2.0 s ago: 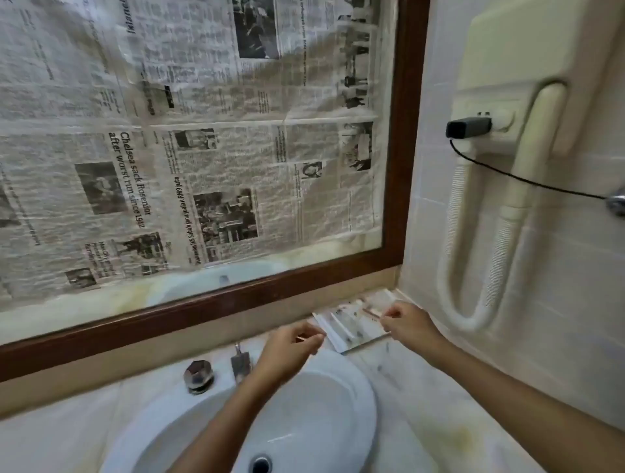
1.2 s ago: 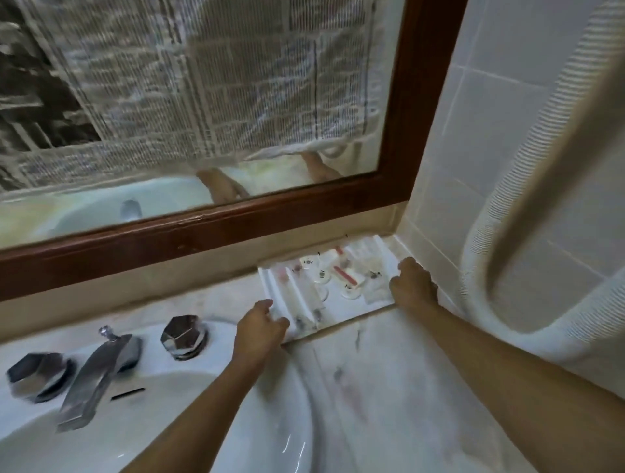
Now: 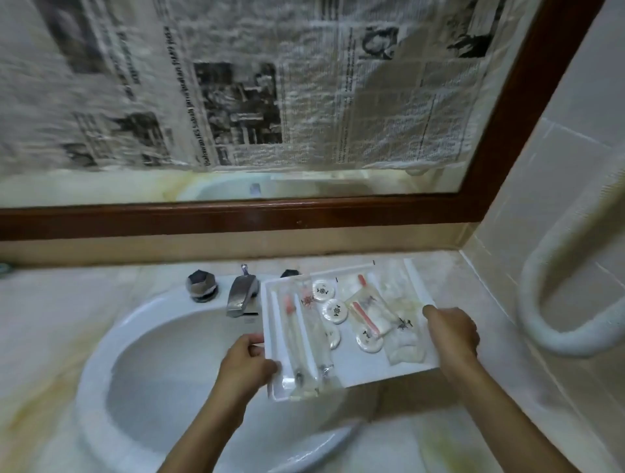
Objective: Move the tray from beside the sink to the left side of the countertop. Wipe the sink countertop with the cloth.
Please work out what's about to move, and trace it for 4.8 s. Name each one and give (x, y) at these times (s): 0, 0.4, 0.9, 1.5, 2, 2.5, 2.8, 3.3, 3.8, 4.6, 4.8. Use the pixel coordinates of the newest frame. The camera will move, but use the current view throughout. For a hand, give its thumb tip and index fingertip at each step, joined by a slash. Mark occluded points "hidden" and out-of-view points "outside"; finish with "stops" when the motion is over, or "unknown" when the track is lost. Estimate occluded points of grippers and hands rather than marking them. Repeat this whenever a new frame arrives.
white tray of toiletries: (348, 326) (152, 440) outside outside outside outside outside stops
green cloth: hidden outside outside outside outside outside outside outside outside (119, 294) (119, 294)
left hand: (275, 369)/(273, 343) outside outside outside outside outside outside outside outside outside outside
right hand: (426, 312)/(427, 324) (228, 397)/(245, 408) outside outside outside outside outside outside outside (90, 294)/(111, 278) (93, 294)/(113, 279)

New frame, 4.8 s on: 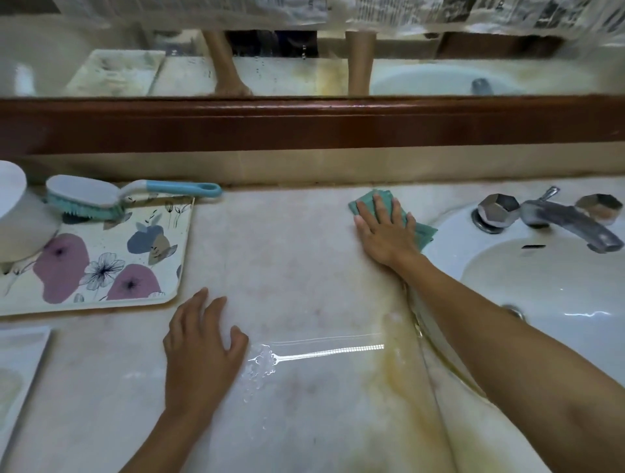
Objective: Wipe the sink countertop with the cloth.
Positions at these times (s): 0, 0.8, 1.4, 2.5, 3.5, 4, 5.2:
green cloth: (392, 220) (338, 297) (316, 310) outside outside (314, 302) (404, 382)
left hand: (235, 330)/(223, 304) (232, 331)/(221, 304) (144, 456)/(146, 413) (120, 458)/(142, 415) (148, 461)/(166, 423) (244, 355)/(236, 327) (252, 358)/(239, 327)
right hand: (359, 219)/(361, 201) (307, 306)/(297, 278) (281, 318)/(275, 288) outside outside (284, 311)/(275, 284) (377, 396)/(355, 359)

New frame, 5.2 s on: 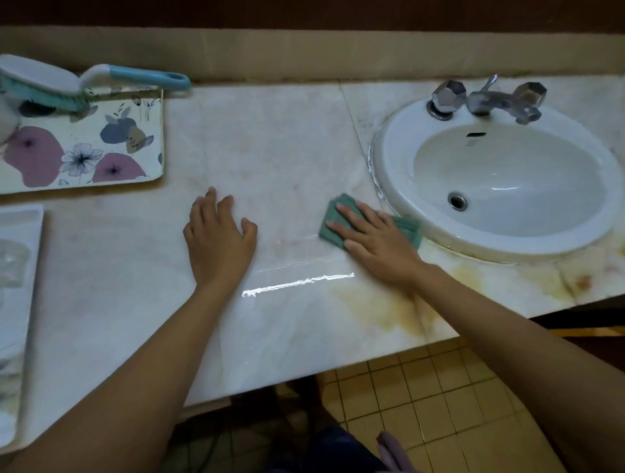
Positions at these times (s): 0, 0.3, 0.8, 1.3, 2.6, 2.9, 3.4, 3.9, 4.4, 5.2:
green cloth: (369, 228) (330, 251) (412, 316) (354, 215) (426, 337) (410, 295) (399, 336) (352, 298) (522, 302) (602, 289)
left hand: (242, 223)/(226, 202) (239, 224)/(225, 202) (239, 228)/(228, 206) (279, 238)/(278, 216) (279, 239)/(280, 215) (282, 242)/(280, 219) (262, 301)/(263, 273) (263, 306)/(260, 281) (402, 303)/(399, 276) (505, 220)/(499, 224)
right hand: (349, 239)/(329, 218) (303, 269)/(289, 242) (380, 319)/(376, 282) (327, 216)/(323, 191) (406, 356)/(382, 329) (377, 296)/(370, 264) (379, 359)/(354, 334) (324, 322)/(305, 291) (495, 299)/(490, 267) (581, 289)/(578, 262)

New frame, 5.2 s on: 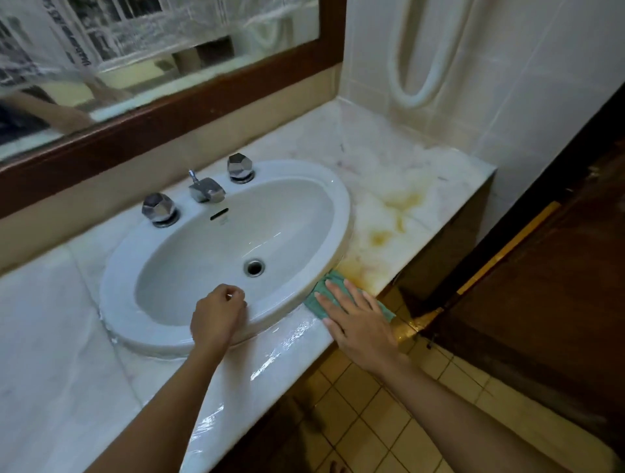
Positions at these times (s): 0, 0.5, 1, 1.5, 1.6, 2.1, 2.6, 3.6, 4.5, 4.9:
green cloth: (347, 303) (360, 275) (385, 242) (450, 174) (440, 170) (378, 166) (343, 134) (429, 169) (420, 195) (391, 218)
left hand: (235, 294)/(243, 295) (240, 297)/(245, 305) (314, 245)/(319, 242) (342, 208)/(334, 210) (343, 206)/(337, 211) (340, 209)/(337, 212) (342, 203)/(336, 212) (339, 209)/(335, 215) (319, 243)/(310, 242) (276, 333)/(253, 321)
right hand: (327, 316)/(320, 289) (343, 284)/(335, 266) (392, 226)/(378, 231) (438, 158)/(435, 156) (420, 162)/(420, 151) (364, 175)/(350, 166) (326, 135)/(319, 126) (412, 169)/(400, 160) (405, 201)/(390, 189) (373, 228)/(361, 207)

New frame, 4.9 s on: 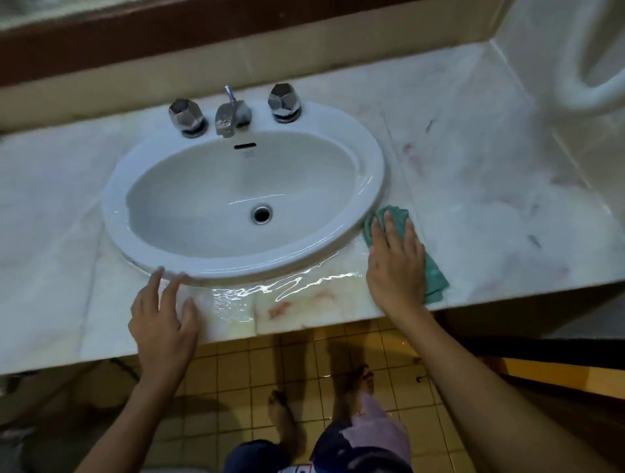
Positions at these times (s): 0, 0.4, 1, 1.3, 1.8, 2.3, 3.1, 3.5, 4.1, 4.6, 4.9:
green cloth: (404, 254) (348, 294) (220, 322) (212, 317) (120, 284) (116, 351) (47, 272) (86, 322) (234, 324) (331, 280) (280, 258)
left hand: (189, 302)/(183, 276) (167, 320)/(163, 301) (111, 342)/(118, 322) (24, 336)/(23, 320) (15, 328)/(8, 315) (11, 329)/(7, 316) outside outside (13, 324)/(14, 310) (134, 291)/(136, 277) (242, 276)/(254, 208)
right hand: (374, 253)/(378, 219) (320, 299)/(323, 267) (199, 338)/(193, 309) (197, 324)/(185, 301) (100, 291)/(88, 274) (108, 370)/(83, 366) (13, 285)/(14, 261) (69, 342)/(58, 312) (219, 332)/(220, 300) (342, 250)/(330, 247) (265, 228)/(233, 228)

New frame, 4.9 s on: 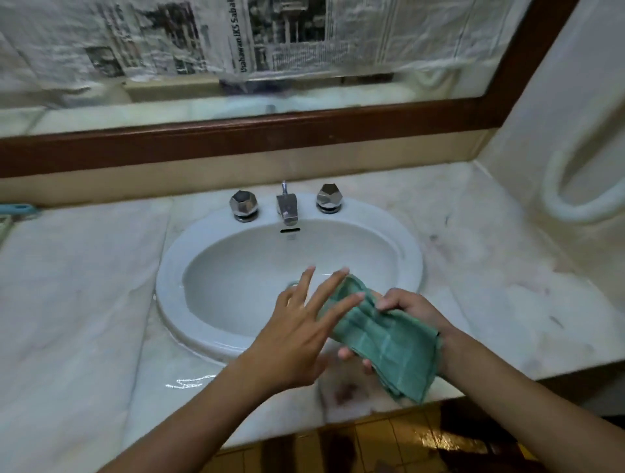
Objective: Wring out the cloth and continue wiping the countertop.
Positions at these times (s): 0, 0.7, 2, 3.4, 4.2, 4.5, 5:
green cloth: (387, 337) (323, 250) (293, 247) (312, 285) (381, 329) (537, 273) (536, 277)
left hand: (334, 355)/(358, 291) (305, 258)/(290, 223) (276, 248)/(277, 244) (287, 283)/(304, 256) (351, 316)/(342, 265) (404, 293)/(396, 257) (422, 271)/(410, 252)
right hand: (370, 309)/(335, 309) (304, 264)/(304, 251) (299, 265)/(305, 258) (291, 289)/(296, 291) (399, 325)/(380, 299) (544, 286)/(543, 260) (514, 270)/(516, 257)

